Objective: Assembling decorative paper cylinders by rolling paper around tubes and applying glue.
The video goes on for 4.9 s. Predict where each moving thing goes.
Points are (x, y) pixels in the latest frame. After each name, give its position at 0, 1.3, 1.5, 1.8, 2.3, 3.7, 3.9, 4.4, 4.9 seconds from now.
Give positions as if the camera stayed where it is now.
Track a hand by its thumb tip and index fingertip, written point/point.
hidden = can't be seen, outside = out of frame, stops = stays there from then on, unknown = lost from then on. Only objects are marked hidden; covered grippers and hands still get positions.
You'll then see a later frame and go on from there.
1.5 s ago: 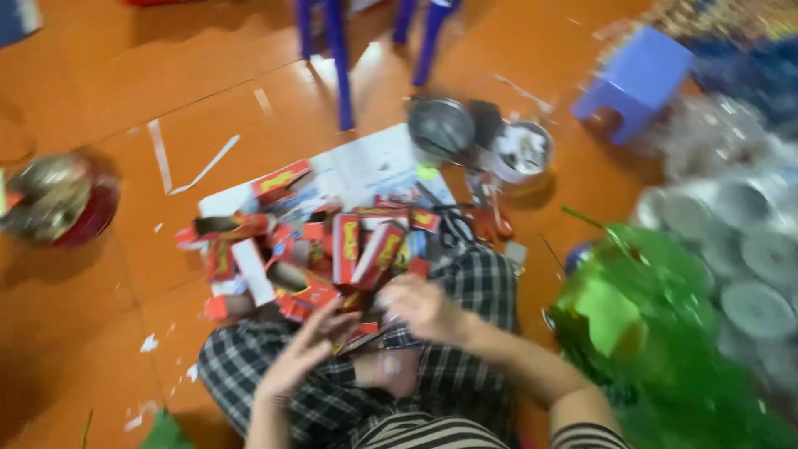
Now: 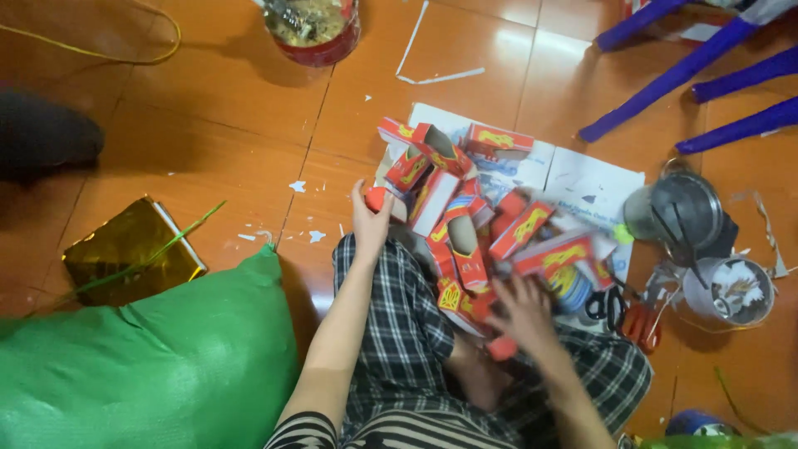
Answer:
red decorated paper tube (outermost of a nested stack): (530, 277) (533, 278) (510, 305) (544, 326) (439, 339) (397, 336) (399, 337) (442, 368) (572, 375)
red decorated paper tube: hidden hidden hidden hidden hidden hidden hidden (543, 247) (517, 304)
left hand: (393, 196)/(363, 179) (475, 287)/(456, 239) (483, 315)/(484, 249) (489, 353)/(475, 257) (411, 334)/(435, 288) (396, 361)/(415, 299) (396, 358)/(417, 301) (429, 397)/(429, 323) (507, 340)/(511, 292)
right hand: (487, 319)/(494, 281) (512, 303)/(510, 283) (487, 333)/(485, 297) (502, 329)/(509, 305) (473, 353)/(478, 318) (438, 322)/(442, 322) (436, 325)/(440, 325) (599, 291)/(615, 281) (560, 340)/(580, 333)

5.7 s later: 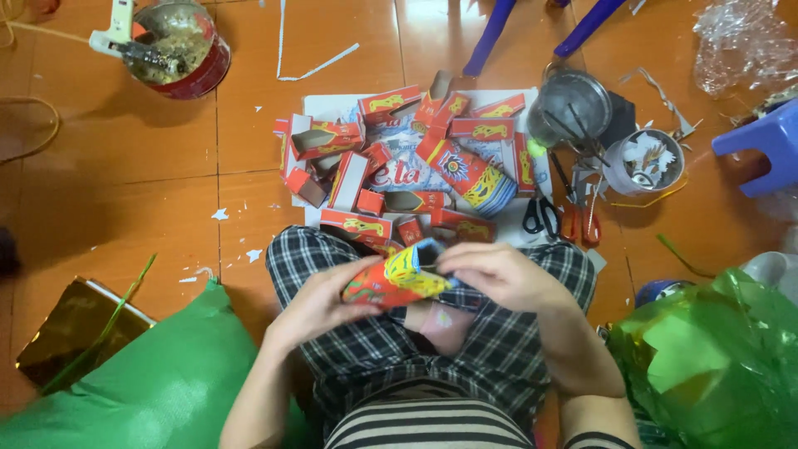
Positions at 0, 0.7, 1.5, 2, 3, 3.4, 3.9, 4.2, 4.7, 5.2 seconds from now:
red decorated paper tube (outermost of a nested stack): (410, 260) (410, 260) (410, 260) (410, 260) (412, 251) (384, 255) (335, 282) (318, 287) stops
red decorated paper tube: (397, 277) (407, 359) (411, 350) (351, 268) (341, 99) stops
red decorated paper tube: hidden hidden hidden (496, 186) (441, 183) stops
left hand: (378, 313)/(381, 259) (388, 383)/(404, 345) (390, 381)/(403, 337) (339, 282)/(340, 249) (409, 290)/(426, 229) (380, 297)/(395, 237) (358, 328)/(350, 248) (355, 322)/(337, 250) stops
right hand: (460, 267)/(441, 272) (439, 333)/(432, 320) (453, 305)/(443, 306) (533, 203)/(540, 194) (488, 228)/(486, 216) (455, 265)/(444, 261) (384, 267)/(382, 272) stops

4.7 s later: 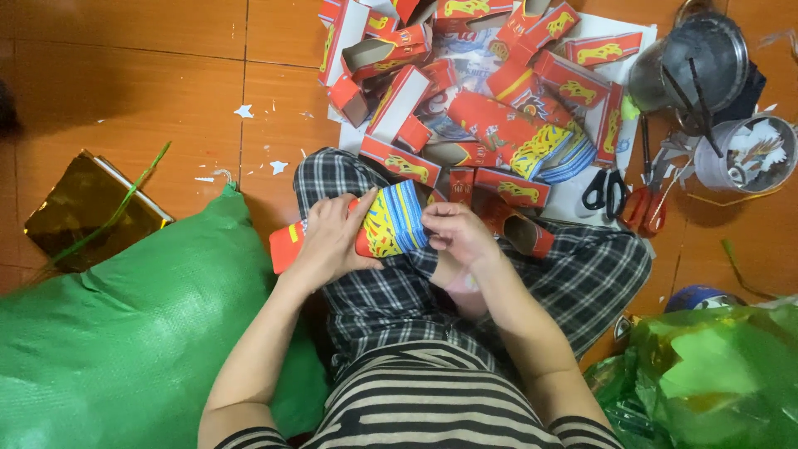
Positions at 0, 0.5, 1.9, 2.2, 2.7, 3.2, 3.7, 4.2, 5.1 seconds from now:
red decorated paper tube (outermost of a nested stack): (352, 229) (353, 229) (356, 225) (351, 225) (349, 225) (347, 230) (358, 249) (394, 302) (394, 302)
red decorated paper tube: hidden hidden (542, 104) (531, 89) stops
red decorated paper tube: hidden hidden hidden hidden hidden hidden (495, 184) (452, 219) (432, 234)
left hand: (382, 270)/(372, 189) (385, 269)/(373, 190) (382, 260)/(362, 180) (383, 260)/(364, 183) (382, 262)/(367, 184) (382, 269)/(382, 191) (391, 285)/(385, 206) (435, 261)/(425, 189) (406, 261)/(414, 208)
right hand: (421, 217)/(420, 220) (422, 220)/(420, 222) (561, 148)/(609, 115) (413, 211)/(410, 208) (411, 207)/(406, 207) (398, 220)/(400, 213) (545, 176)/(551, 166) (464, 220)/(468, 201) (478, 223)/(470, 222)

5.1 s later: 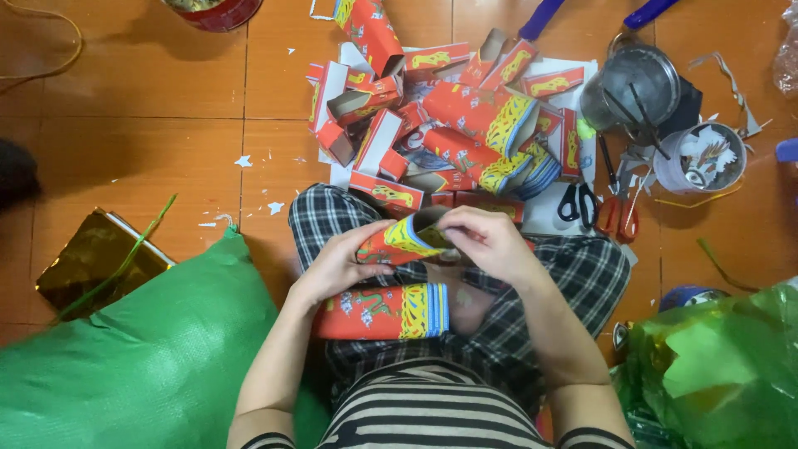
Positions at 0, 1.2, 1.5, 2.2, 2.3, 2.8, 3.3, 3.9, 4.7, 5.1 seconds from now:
red decorated paper tube (outermost of a nested stack): (382, 312) (382, 312) (376, 316) (346, 262) (344, 263) (336, 274) (335, 276) (335, 273) (335, 281) (342, 277)
red decorated paper tube: (405, 239) (390, 109) (356, 126) stops
red decorated paper tube: hidden (476, 103) (423, 105) stops
red decorated paper tube: hidden hidden hidden hidden hidden hidden (398, 229) (461, 118) stops
left hand: (392, 276)/(394, 227) (426, 209)/(409, 162) (408, 355)/(440, 282) (378, 285)/(371, 209) (377, 287)/(371, 212) (375, 298)/(367, 228) (373, 299)/(366, 232) (376, 298)/(356, 225) (374, 312)/(373, 240) (376, 314)/(369, 244)
right hand: (450, 232)/(442, 231) (507, 161)/(533, 142) (470, 224)/(465, 216) (413, 253)/(406, 243) (403, 255)/(397, 248) (392, 252)/(388, 248) (405, 243)/(403, 233) (400, 247)/(394, 243) (386, 264)/(390, 264) (382, 259)/(378, 255)

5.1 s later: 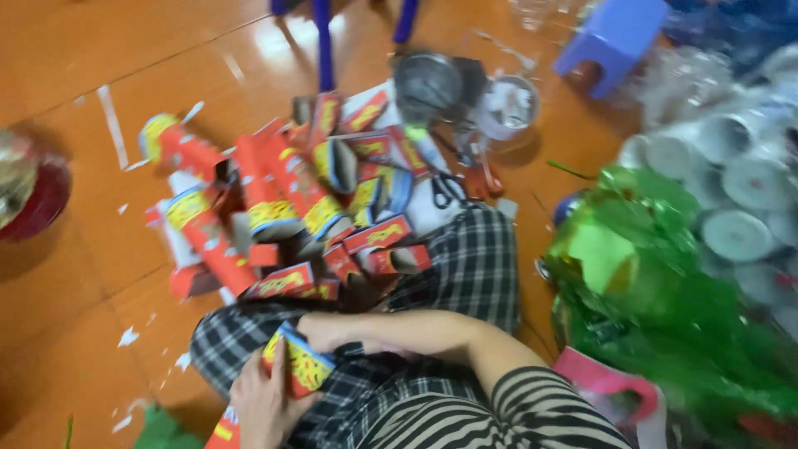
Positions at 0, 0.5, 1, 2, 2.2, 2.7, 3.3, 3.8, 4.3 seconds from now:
red decorated paper tube (outermost of a nested stack): (274, 384) (279, 382) (261, 390) (320, 390) stops
left hand: (325, 396)/(281, 338) (309, 398)/(279, 351) (306, 393)/(272, 349) (338, 314)/(292, 260) (347, 300)/(324, 275) (346, 300)/(324, 281) (333, 290)/(305, 271) (332, 290)/(303, 273) (345, 309)/(321, 264)
right hand: (307, 342)/(302, 340) (317, 359)/(310, 355) (308, 363)/(304, 359) (325, 286)/(322, 284) (326, 270)/(321, 255) (320, 270)/(313, 270) (331, 266)/(328, 264) (329, 268)/(325, 273) (365, 267)/(358, 270)

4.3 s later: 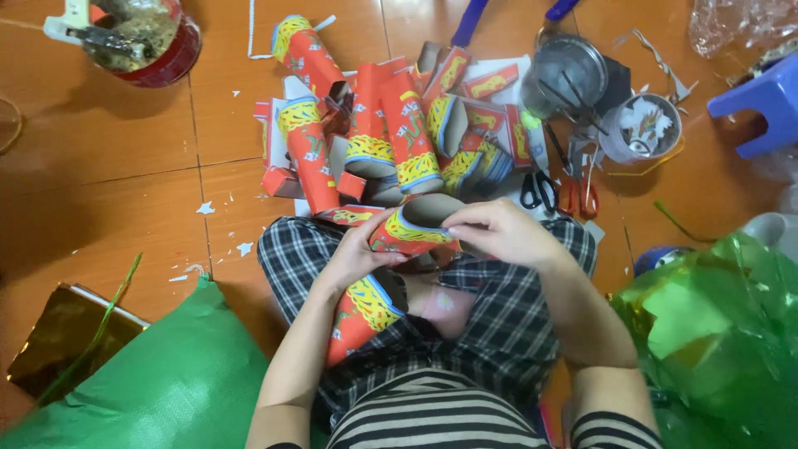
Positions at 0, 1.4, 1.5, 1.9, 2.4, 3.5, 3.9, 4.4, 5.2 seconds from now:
red decorated paper tube (outermost of a nested stack): (359, 317) (359, 317) (359, 317) (359, 317) (354, 316) (356, 298) (371, 350) (377, 352) (291, 130)
red decorated paper tube: (308, 153) (308, 153) (308, 153) (308, 153) (308, 153) (308, 153) (308, 153) (308, 153) (294, 123)
red decorated paper tube: (415, 227) (434, 243) (426, 239) (345, 151) (361, 153) (361, 153) (361, 153) (361, 153) hidden
red decorated paper tube: hidden (484, 204) (487, 195) (433, 108) (420, 78) stops
red decorated paper tube: hidden hidden hidden hidden hidden hidden hidden (424, 290) (341, 89)
left hand: (411, 264)/(404, 212) (427, 275)/(426, 237) (421, 269)/(415, 234) (343, 176)/(310, 153) (359, 252)/(357, 228) (381, 316)/(371, 241) (389, 360)/(391, 299) (389, 363)/(393, 300) (303, 199)/(253, 186)
right hand: (456, 230)/(447, 232) (468, 225)/(470, 219) (506, 197)/(511, 185) (465, 159)/(486, 138) (392, 290)/(393, 288) (400, 272)/(392, 274) (419, 322)/(413, 328) (431, 307)/(419, 301) (491, 186)/(490, 188)

